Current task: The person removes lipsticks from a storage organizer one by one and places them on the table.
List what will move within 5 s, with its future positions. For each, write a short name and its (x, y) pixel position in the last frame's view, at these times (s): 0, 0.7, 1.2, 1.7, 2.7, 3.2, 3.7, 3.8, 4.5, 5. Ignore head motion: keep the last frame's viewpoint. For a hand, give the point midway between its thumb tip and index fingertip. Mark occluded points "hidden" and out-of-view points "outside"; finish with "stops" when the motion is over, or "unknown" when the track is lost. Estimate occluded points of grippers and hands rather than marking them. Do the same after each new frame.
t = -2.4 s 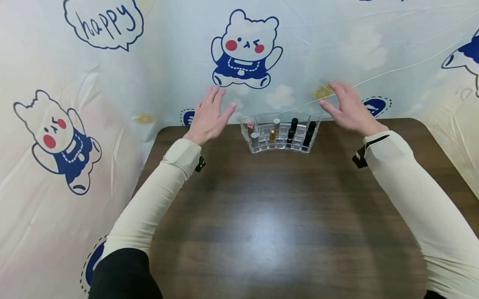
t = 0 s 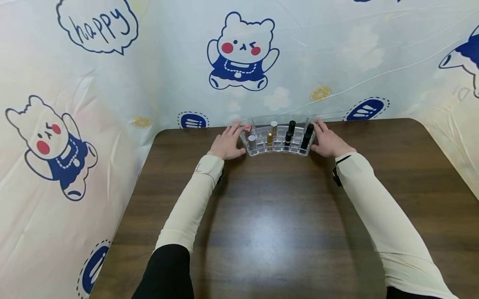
clear acrylic lipstick organizer: (278, 137) (276, 141) (275, 143) (274, 146) (272, 156) (272, 159) stops
round black lipstick: (310, 130) (310, 133) (308, 135) (307, 138) (306, 149) (307, 154) stops
square black lipstick: (305, 142) (304, 145) (303, 148) (303, 152) (302, 162) (302, 167) stops
left hand: (239, 137) (239, 143) (238, 147) (237, 150) (233, 162) (232, 167) (232, 169) (232, 169) (233, 167) (233, 165)

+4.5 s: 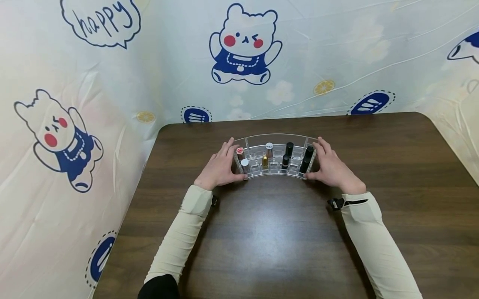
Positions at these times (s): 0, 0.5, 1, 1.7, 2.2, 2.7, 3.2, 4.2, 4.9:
right hand: (304, 159) (304, 155) (307, 148) (304, 150) (302, 150) (302, 150) (302, 151) (304, 147) (307, 144)

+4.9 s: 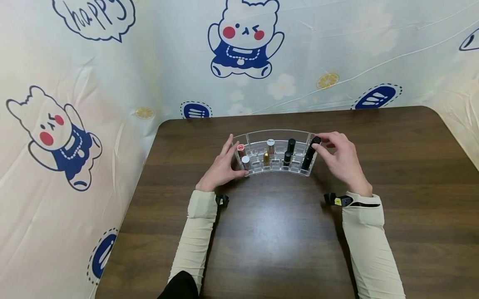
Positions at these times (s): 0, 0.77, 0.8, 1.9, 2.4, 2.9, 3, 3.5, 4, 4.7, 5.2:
round black lipstick: (314, 145) (327, 142) (328, 142) (333, 146) stops
right hand: (309, 141) (325, 136) (326, 136) (329, 142) (328, 143) (326, 144) (326, 144) (326, 143) (325, 143) (334, 134) (313, 148)

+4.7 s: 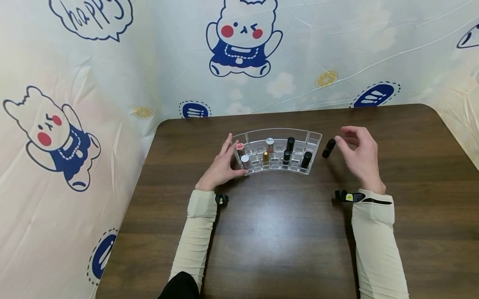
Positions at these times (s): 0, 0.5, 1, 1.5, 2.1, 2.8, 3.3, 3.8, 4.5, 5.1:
square black lipstick: (306, 160) (306, 160) (306, 160) (306, 160) (306, 160) (307, 159) (307, 159) (310, 155) (319, 147) (330, 143)
right hand: (333, 133) (312, 146) (301, 156) (300, 158) (301, 158) (301, 156) (302, 155) (305, 151) (315, 142) (325, 138)

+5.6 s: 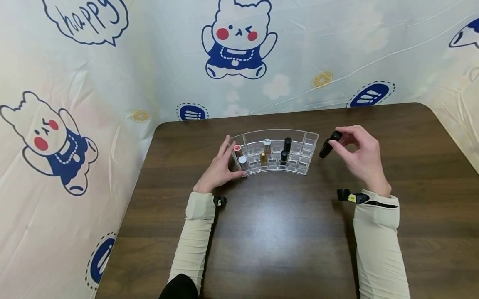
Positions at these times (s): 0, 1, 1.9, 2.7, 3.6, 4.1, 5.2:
square black lipstick: (333, 140) (343, 142) (346, 144) (345, 147) (343, 149) stops
right hand: (328, 137) (339, 136) (342, 138) (340, 141) (338, 143) stops

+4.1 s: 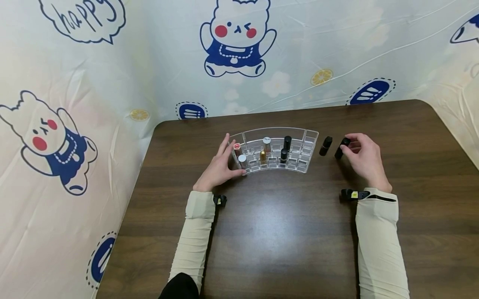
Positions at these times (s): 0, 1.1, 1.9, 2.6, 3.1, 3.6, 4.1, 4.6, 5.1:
right hand: (338, 141) (338, 143) (340, 139) (339, 131) (315, 136) (297, 141) (284, 140) (282, 140) (279, 140)

